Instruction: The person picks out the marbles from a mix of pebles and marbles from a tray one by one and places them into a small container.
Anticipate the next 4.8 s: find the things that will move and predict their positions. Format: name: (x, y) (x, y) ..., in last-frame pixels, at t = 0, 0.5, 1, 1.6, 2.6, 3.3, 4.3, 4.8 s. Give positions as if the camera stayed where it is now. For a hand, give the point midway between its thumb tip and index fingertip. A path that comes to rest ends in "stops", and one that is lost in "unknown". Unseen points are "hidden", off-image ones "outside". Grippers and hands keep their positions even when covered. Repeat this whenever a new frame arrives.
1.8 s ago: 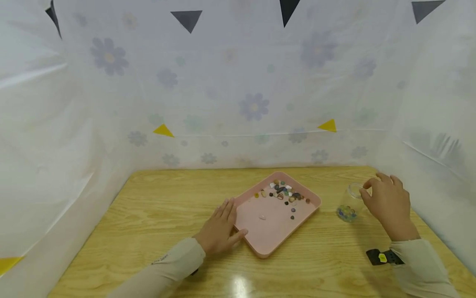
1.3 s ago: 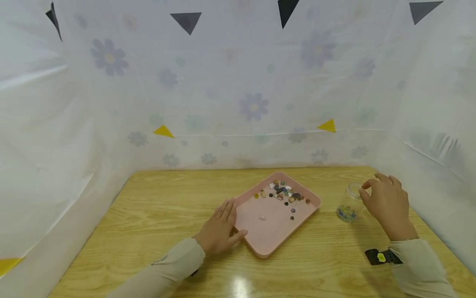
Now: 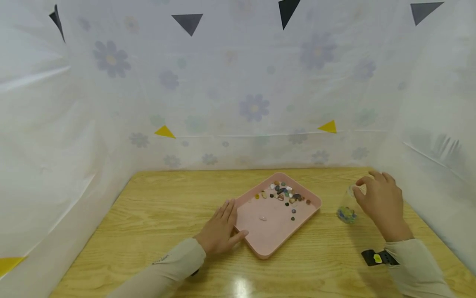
brown glass marble: (309, 202) (309, 202) hidden hidden (307, 200) (317, 188) (364, 191) (363, 190)
right hand: (359, 187) (326, 188) (310, 197) (311, 203) (311, 203) (321, 188) (368, 193) (367, 193)

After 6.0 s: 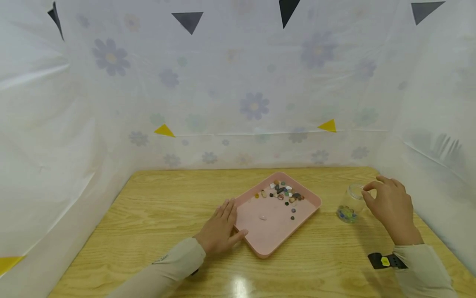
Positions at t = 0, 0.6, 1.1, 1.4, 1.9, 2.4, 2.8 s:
right hand: (367, 193) (357, 188) (313, 192) (302, 197) (303, 199) (303, 200) (303, 195)

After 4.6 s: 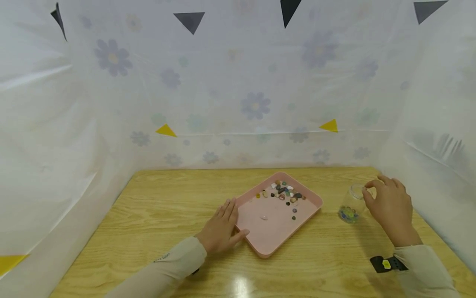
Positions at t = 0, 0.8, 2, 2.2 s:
right hand: (368, 190) (367, 191) (346, 184) (330, 183)

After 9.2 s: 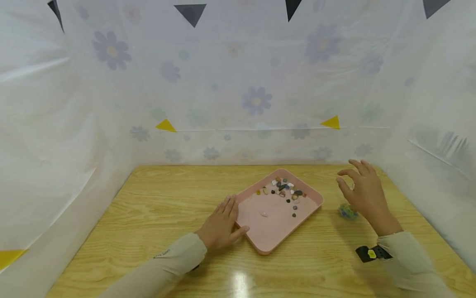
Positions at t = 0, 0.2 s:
right hand: (341, 178) (323, 179)

